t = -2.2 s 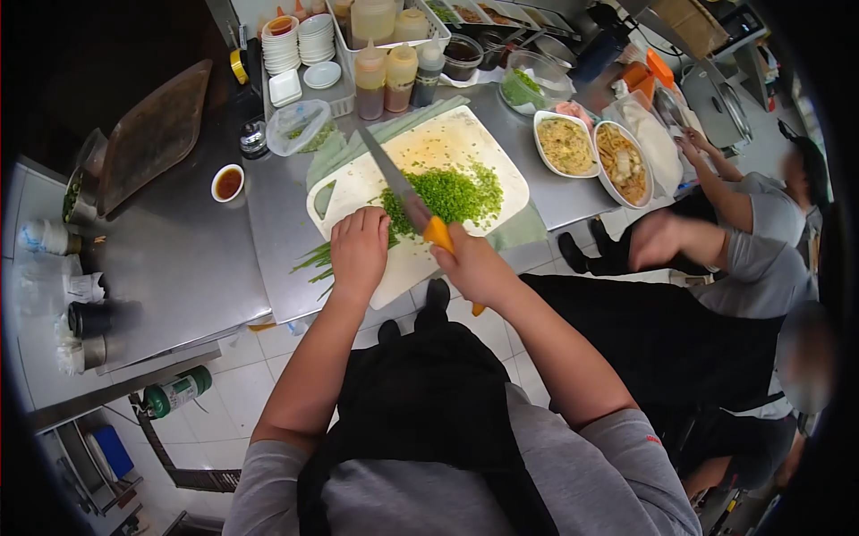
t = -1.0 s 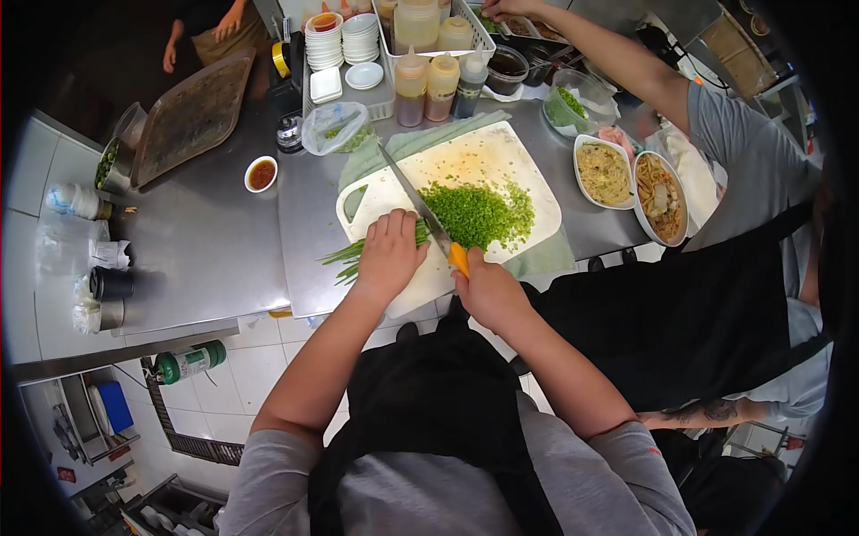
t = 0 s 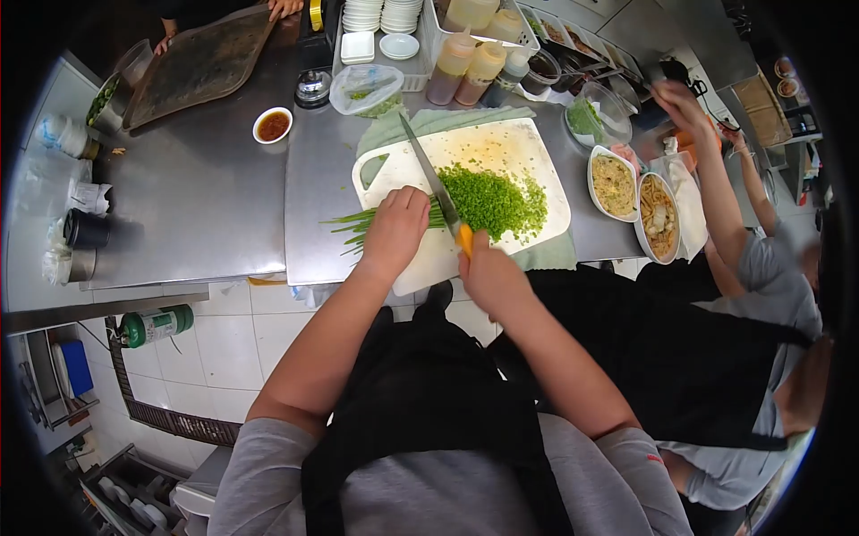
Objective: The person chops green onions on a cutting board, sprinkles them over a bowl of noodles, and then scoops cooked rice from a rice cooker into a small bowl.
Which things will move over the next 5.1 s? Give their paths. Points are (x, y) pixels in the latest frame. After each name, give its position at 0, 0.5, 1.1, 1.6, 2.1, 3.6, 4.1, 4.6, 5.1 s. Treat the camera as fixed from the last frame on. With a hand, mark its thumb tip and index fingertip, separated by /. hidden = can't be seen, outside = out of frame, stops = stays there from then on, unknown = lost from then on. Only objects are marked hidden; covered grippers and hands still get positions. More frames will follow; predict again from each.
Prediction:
chef's knife with yellow handle: (448, 209) (470, 240) (459, 226) (441, 225) (456, 250) (454, 221) (455, 214) (463, 228) (447, 211)
bunch of green onion stalks: (378, 221) (377, 221) (376, 223) (374, 222) (375, 221) (381, 222) (403, 216) (397, 220) (393, 222)
right hand: (468, 255)/(484, 247) (488, 281)/(506, 272) (473, 265)/(492, 259) (448, 269)/(467, 261) (466, 292)/(487, 286) (463, 260)/(480, 255) (467, 255)/(484, 252) (474, 267)/(494, 259) (456, 256)/(475, 248)

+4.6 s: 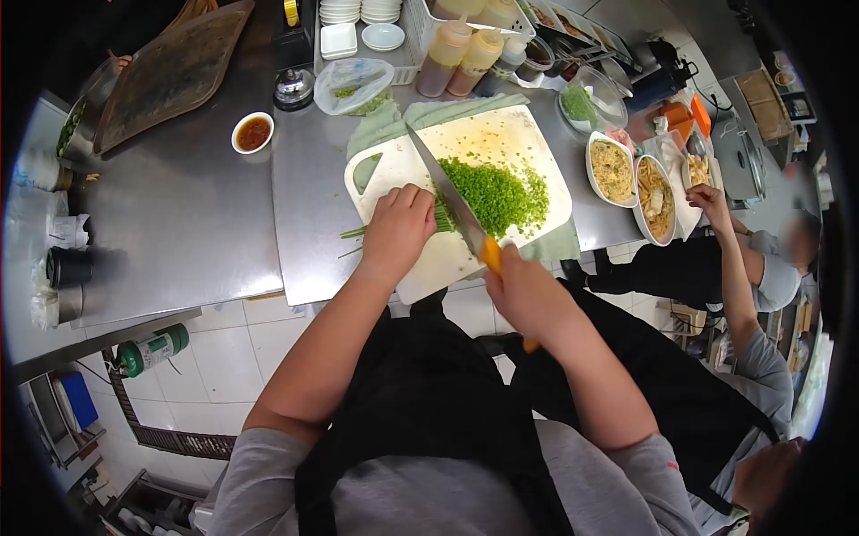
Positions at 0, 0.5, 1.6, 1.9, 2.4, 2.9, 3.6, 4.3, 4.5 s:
chef's knife with yellow handle: (471, 230) (450, 212) (453, 217) (460, 231) (464, 221) (462, 224) (499, 199) (502, 149) (505, 155)
left hand: (429, 210)/(427, 204) (430, 213)/(428, 207) (439, 238)/(427, 199) (439, 229)/(435, 196) (441, 219)/(440, 199) (436, 228)/(431, 189) (435, 232)/(423, 204) (410, 260)/(402, 244) (510, 212)/(515, 197)
right hand: (486, 271)/(505, 260) (464, 260)/(483, 249) (468, 259)/(484, 253) (481, 279)/(497, 273) (487, 263)/(501, 257) (486, 270)/(502, 264) (536, 252)/(549, 241) (553, 174)/(547, 159) (564, 180)/(558, 168)

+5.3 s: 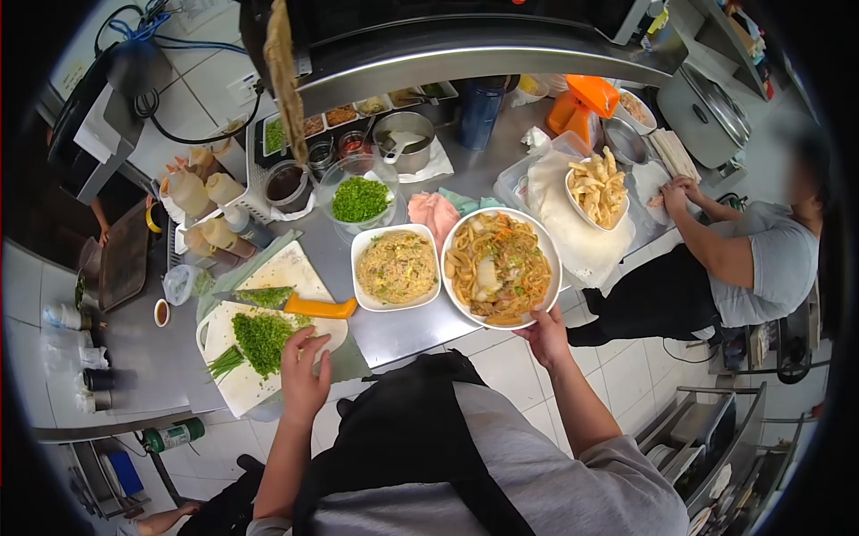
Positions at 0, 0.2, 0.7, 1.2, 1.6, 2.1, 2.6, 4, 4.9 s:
large round white bowl of noodles: (501, 268) (510, 279) (289, 369) (223, 381) (241, 368) (235, 342) (221, 310) (118, 447) (124, 378)
left hand: (325, 352)/(326, 335) (324, 365)/(327, 351) (228, 388)/(249, 371) (184, 415)/(197, 394) (206, 412)/(219, 390) (209, 386)/(218, 369) (213, 340)/(230, 322) (132, 453)/(135, 435) (123, 389)/(129, 377)
right hand: (533, 305)/(537, 288) (546, 322)/(551, 295) (339, 405)/(346, 365) (353, 168)/(355, 165) (266, 136)/(265, 127) (281, 124)/(284, 118) (219, 259)/(211, 252) (103, 383)/(106, 391) (122, 399)/(130, 398)

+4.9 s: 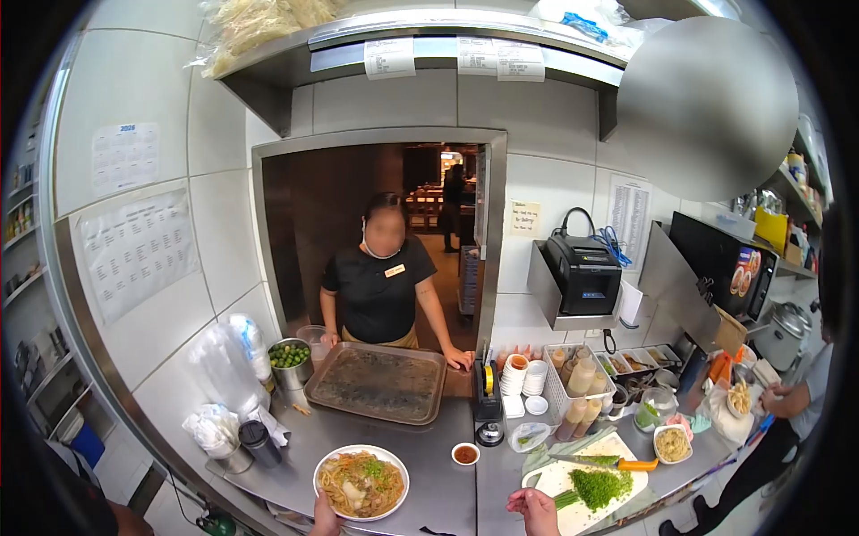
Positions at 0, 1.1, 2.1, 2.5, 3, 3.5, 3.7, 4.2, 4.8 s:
large round white bowl of noodles: (361, 482) (362, 460) (663, 428) hidden hidden hidden hidden hidden hidden
left hand: (318, 486)/(333, 481) (338, 482)/(347, 482) (709, 429)/(711, 423) (780, 445)/(784, 439) (783, 361)/(782, 360) (722, 340)/(719, 339) (718, 341)/(715, 337) unknown
right hand: (530, 490)/(513, 497) (503, 525)/(493, 518) (714, 533)/(720, 519) unknown

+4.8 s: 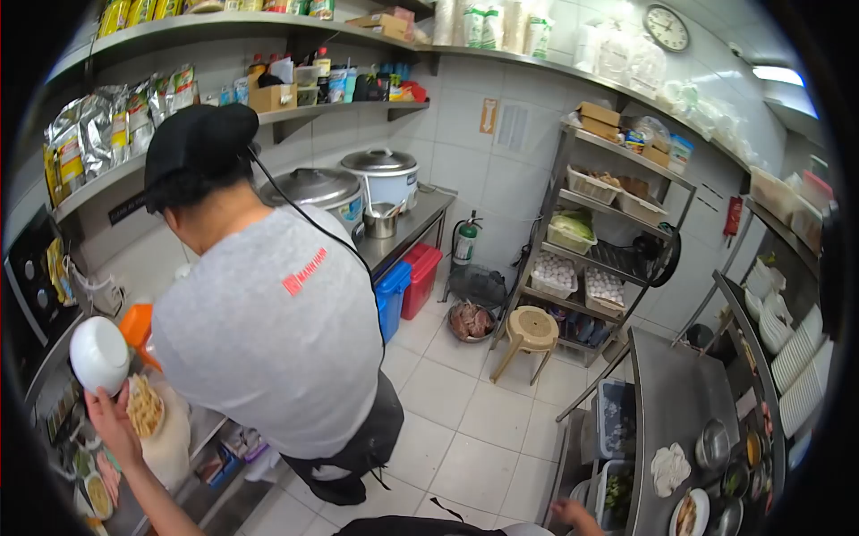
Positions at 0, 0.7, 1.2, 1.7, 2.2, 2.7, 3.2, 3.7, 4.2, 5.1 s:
small white bowl: (99, 352) (534, 312) (474, 241) (392, 239) (385, 233) (385, 235) (382, 238) (380, 244) (394, 188) (390, 150)
small white bowl: (99, 358) (539, 329) (476, 256) (392, 251) (385, 243) (381, 245) (381, 245) (381, 245) hidden hidden
white rice paddle: hidden hidden (412, 184) (402, 180) (395, 178) (389, 138) (368, 129) (331, 146) (398, 149) (405, 147)
steel rice cooker lid with white handle: (378, 161) (378, 161) (378, 161) (378, 161) (378, 161) (380, 164) (357, 157) (327, 184) stops
left hand: (99, 385)/(96, 364) (519, 317)/(522, 312) (468, 236)/(459, 238) (386, 242)/(380, 237) (382, 238)/(368, 233) (387, 235)/(373, 238) (384, 236)/(370, 241) (366, 242)/(368, 246) (383, 182)/(379, 187) (390, 147)/(379, 147)
right hand: (547, 506)/(552, 504) (565, 302)/(530, 313) (477, 230)/(464, 240) (384, 207)/(383, 208) (392, 202)/(390, 204) (385, 146)/(383, 143) (365, 133)/(366, 133) (327, 155)/(326, 155) (399, 153)/(396, 152) (402, 162)/(402, 164)

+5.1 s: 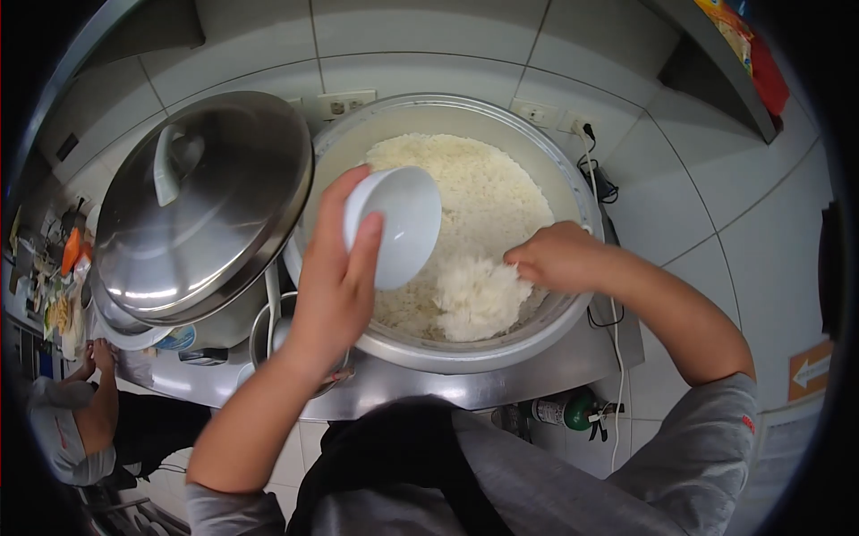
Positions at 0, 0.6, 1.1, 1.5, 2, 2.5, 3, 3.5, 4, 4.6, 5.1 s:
small white bowl: (392, 226) (420, 209) (408, 200) (399, 200) (414, 190) (388, 193) (377, 185) (397, 183) (409, 194) (406, 172) (378, 182)
white rice paddle: (507, 272) (527, 225) (501, 268) (493, 291) (447, 138) (476, 249) (469, 274) (425, 164) (453, 118) (470, 124) (499, 226)
left hand: (374, 217)/(350, 168) (388, 178)/(394, 173) (365, 156)/(387, 165) (359, 155)/(379, 151) (359, 159)/(406, 168) (336, 164)/(375, 166) (333, 159)/(354, 149) (351, 159)/(384, 153) (354, 167)/(379, 164) (356, 164)/(368, 144) (324, 172)/(372, 170)
right hand: (517, 265)/(520, 264) (537, 220)/(545, 217) (512, 263)/(523, 256) (503, 278)/(513, 278) (510, 185)/(487, 146) (493, 259)/(504, 252) (485, 284)/(498, 284) (482, 236)/(458, 181) (531, 169)/(475, 128) (494, 205)/(477, 177) (510, 233)/(511, 224)

